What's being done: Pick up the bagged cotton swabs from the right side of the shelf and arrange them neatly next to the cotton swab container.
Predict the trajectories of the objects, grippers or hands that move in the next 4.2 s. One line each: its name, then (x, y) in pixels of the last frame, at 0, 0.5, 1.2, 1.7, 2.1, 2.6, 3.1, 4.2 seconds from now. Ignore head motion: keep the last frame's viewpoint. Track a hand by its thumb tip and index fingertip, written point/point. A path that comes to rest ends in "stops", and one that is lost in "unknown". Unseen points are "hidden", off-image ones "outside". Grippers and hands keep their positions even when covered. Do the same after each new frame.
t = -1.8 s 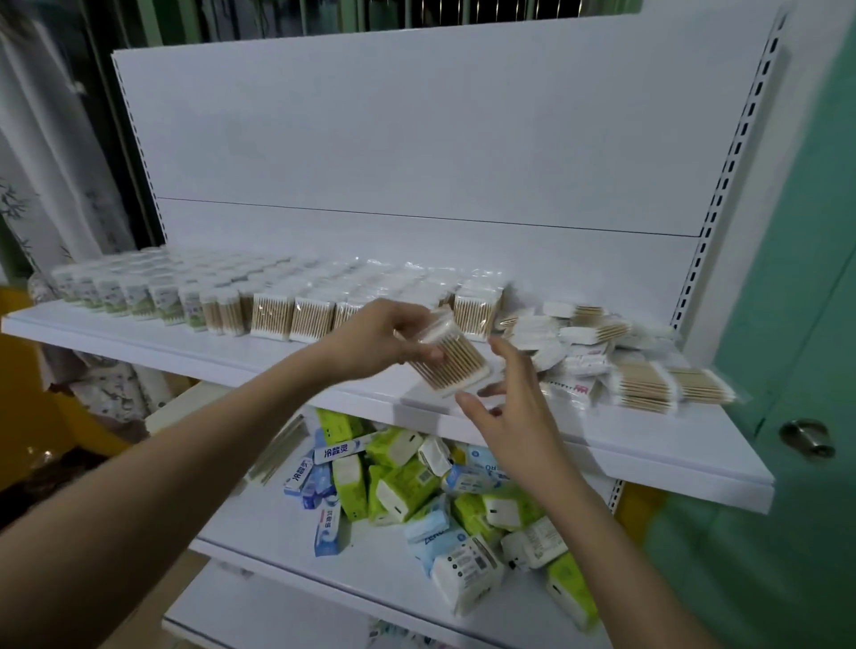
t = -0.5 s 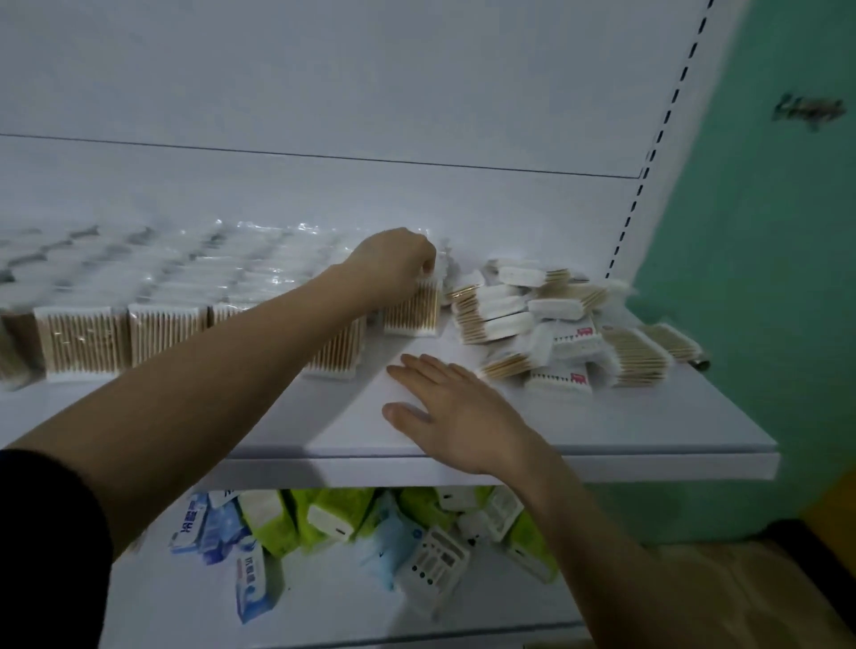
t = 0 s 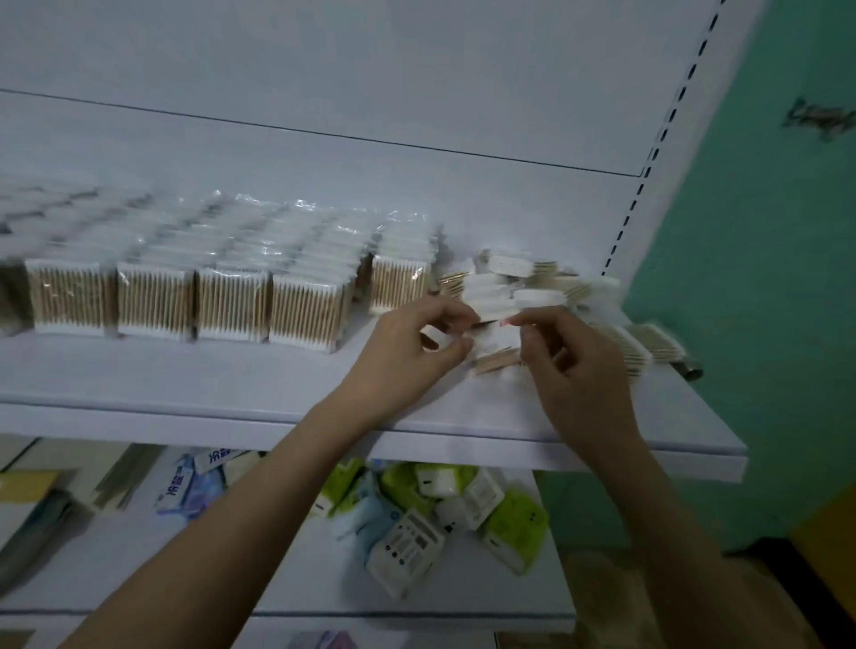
bag of cotton swabs: (496, 348) (501, 342) (510, 344) (481, 336) (402, 281) (399, 295) stops
bag of cotton swabs: (658, 343) (658, 343) (658, 343) (658, 343) (658, 343) (658, 343) (658, 343) (709, 285)
left hand: (468, 339)/(476, 321) (496, 365)/(498, 341) (489, 361)/(498, 359) (510, 327)/(501, 306) (417, 265)/(416, 244) (407, 269)/(414, 255) (493, 218)/(497, 206) (720, 313)/(695, 250)
right hand: (527, 328)/(512, 322) (552, 369)/(541, 372) (545, 370)/(541, 342) (509, 356)/(510, 337) (419, 349)/(414, 351) (386, 382)/(378, 344) (495, 270)/(482, 277) (759, 294)/(739, 307)

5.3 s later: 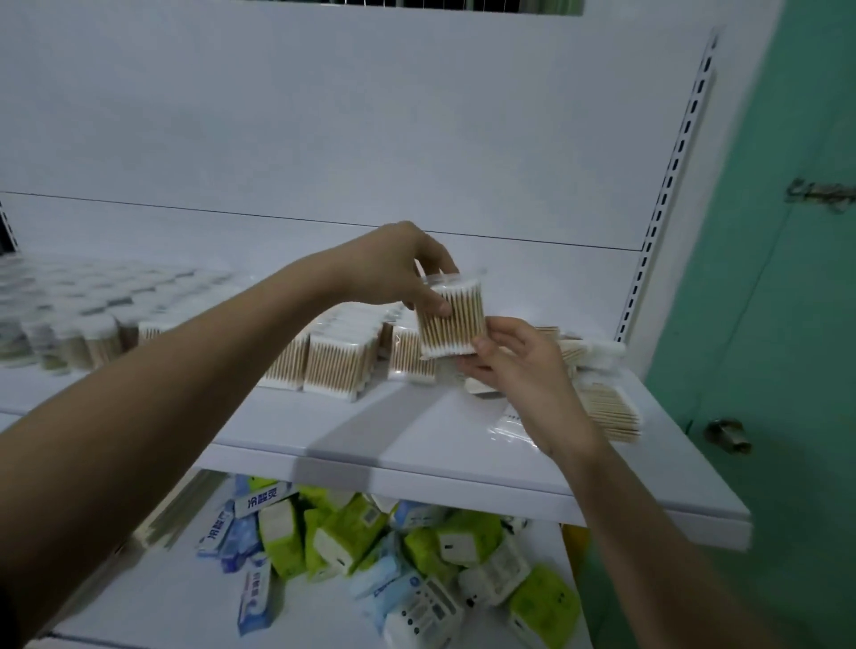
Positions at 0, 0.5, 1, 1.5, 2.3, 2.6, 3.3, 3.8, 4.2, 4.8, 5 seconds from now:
bag of cotton swabs: (451, 317) (414, 361) (418, 365) (418, 365) (418, 365) hidden hidden hidden hidden hidden hidden
bag of cotton swabs: (552, 356) (552, 356) (552, 356) (564, 350) (565, 338) (535, 350) (423, 365) (431, 374) (418, 372) (402, 368) (397, 366)
left hand: (449, 311)/(456, 287) (415, 349)/(424, 325) (445, 339)/(453, 315) (572, 355)/(563, 331) (587, 361)/(580, 348) (546, 324)/(535, 271) (417, 352)/(418, 332) (412, 351)/(456, 328) (395, 346)/(442, 326) (444, 354)/(455, 323) (505, 388)/(515, 368)
right hand: (477, 339)/(476, 325) (399, 419)/(401, 408) (438, 381)/(429, 374) (615, 346)/(608, 354) (603, 328)/(606, 326) (565, 330)/(563, 321) (421, 403)/(422, 406) (433, 409)/(443, 382) (419, 395)/(415, 361) (473, 342)/(464, 352) (546, 334)/(538, 349)

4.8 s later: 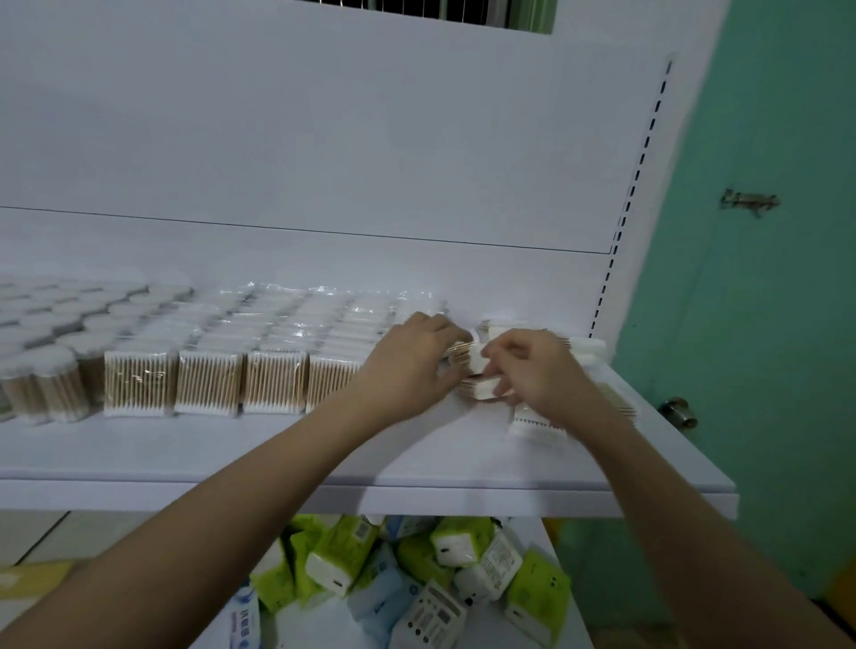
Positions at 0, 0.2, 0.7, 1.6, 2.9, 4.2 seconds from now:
bag of cotton swabs: (551, 387) (551, 387) (563, 378) (530, 370) (400, 393) (408, 386)
left hand: (463, 365)/(469, 334) (526, 394)/(530, 373) (556, 404)/(557, 411) (534, 356)/(534, 332) (410, 360)/(432, 328) (538, 294)/(529, 283)
right hand: (489, 352)/(483, 362) (557, 340)/(551, 355) (628, 368)/(621, 380) (553, 374)/(555, 369) (450, 419)/(434, 417) (561, 274)/(558, 269)

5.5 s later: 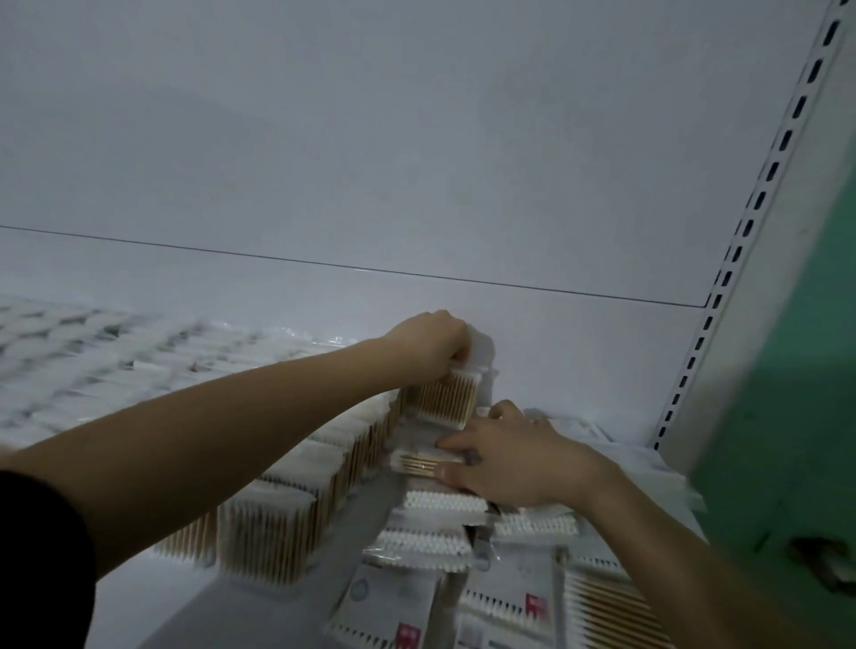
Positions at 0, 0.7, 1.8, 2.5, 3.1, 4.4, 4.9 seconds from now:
bag of cotton swabs: hidden (596, 453) (661, 402) (413, 550) (432, 377) hidden (449, 428)
bag of cotton swabs: (502, 636) (502, 636) (502, 636) (502, 636) (502, 636) (502, 636) outside
left hand: (443, 356)/(455, 362) (524, 353)/(525, 348) (672, 442)/(634, 349) (413, 489)/(410, 436) (426, 355)/(433, 331) (443, 494)/(453, 486) outside
right hand: (432, 464)/(436, 459) (543, 365)/(541, 375) (718, 410)/(679, 375) (464, 513)/(472, 523) (468, 432)/(476, 431) (516, 449)/(506, 456) outside

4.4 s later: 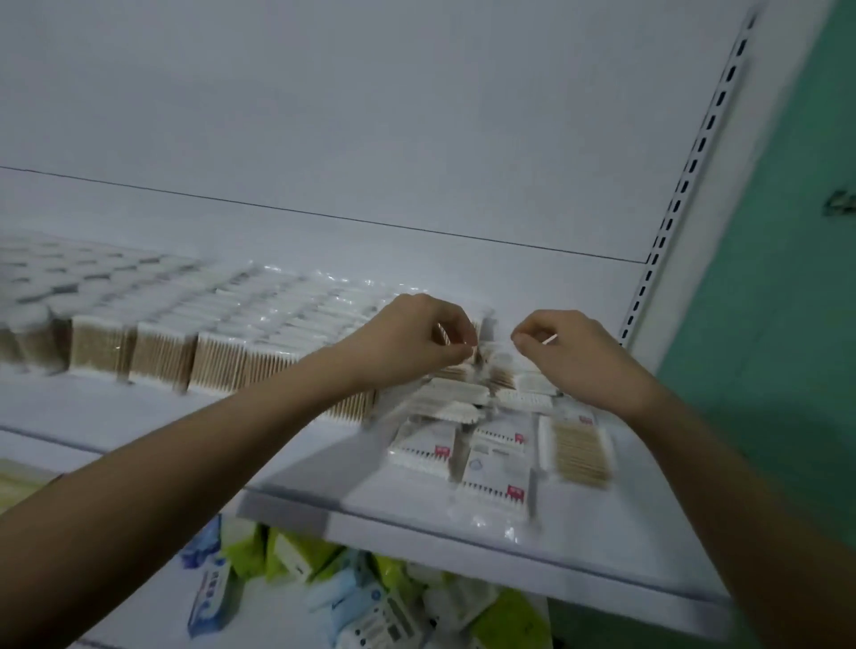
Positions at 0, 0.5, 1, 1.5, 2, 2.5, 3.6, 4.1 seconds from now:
bag of cotton swabs: (495, 479) (502, 500) (499, 527) (591, 547) (520, 465) (458, 310) (455, 343) (456, 349)
left hand: (471, 351)/(476, 348) (527, 538)/(527, 502) (503, 585)/(527, 540) (611, 592)/(628, 564) (552, 457)/(531, 401) (463, 290)/(462, 269) (446, 325)/(467, 307) (505, 325)/(502, 318)
right hand: (514, 333)/(507, 341) (642, 468)/(626, 464) (644, 468)/(626, 473) (627, 603)/(634, 544) (566, 494)/(559, 475) (489, 355)/(492, 346) (485, 327)/(477, 327) (502, 322)/(487, 324)

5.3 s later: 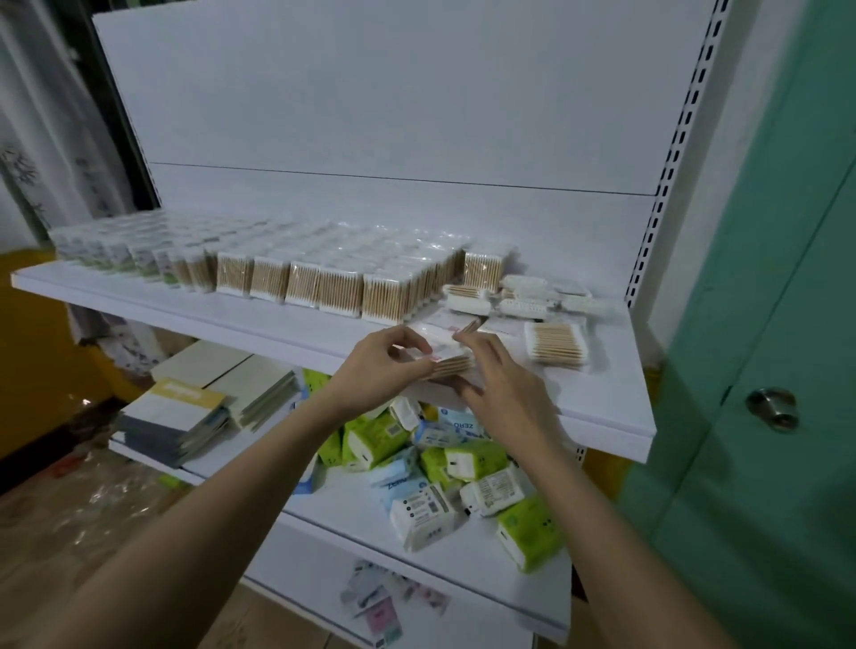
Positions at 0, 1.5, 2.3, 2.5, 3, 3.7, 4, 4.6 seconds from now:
bag of cotton swabs: (448, 359) (476, 244) (479, 279) (476, 276) (476, 276) (476, 276) (476, 276) hidden
bag of cotton swabs: (468, 306) (468, 306) (468, 306) (468, 306) (468, 306) (433, 334) (433, 331) (448, 265)
left hand: (437, 356)/(431, 354) (476, 231)/(481, 217) (483, 258)/(492, 247) (482, 238)/(491, 223) (445, 318)/(421, 308) (423, 333)/(405, 325) (414, 322)/(406, 316) (435, 244)/(445, 225)
right hand: (456, 380)/(454, 341) (450, 281)/(460, 289) (428, 290)/(437, 305) (448, 267)/(448, 272) (460, 323)/(452, 323) (467, 336)/(456, 329) (432, 346)/(430, 301) (471, 292)/(480, 284)

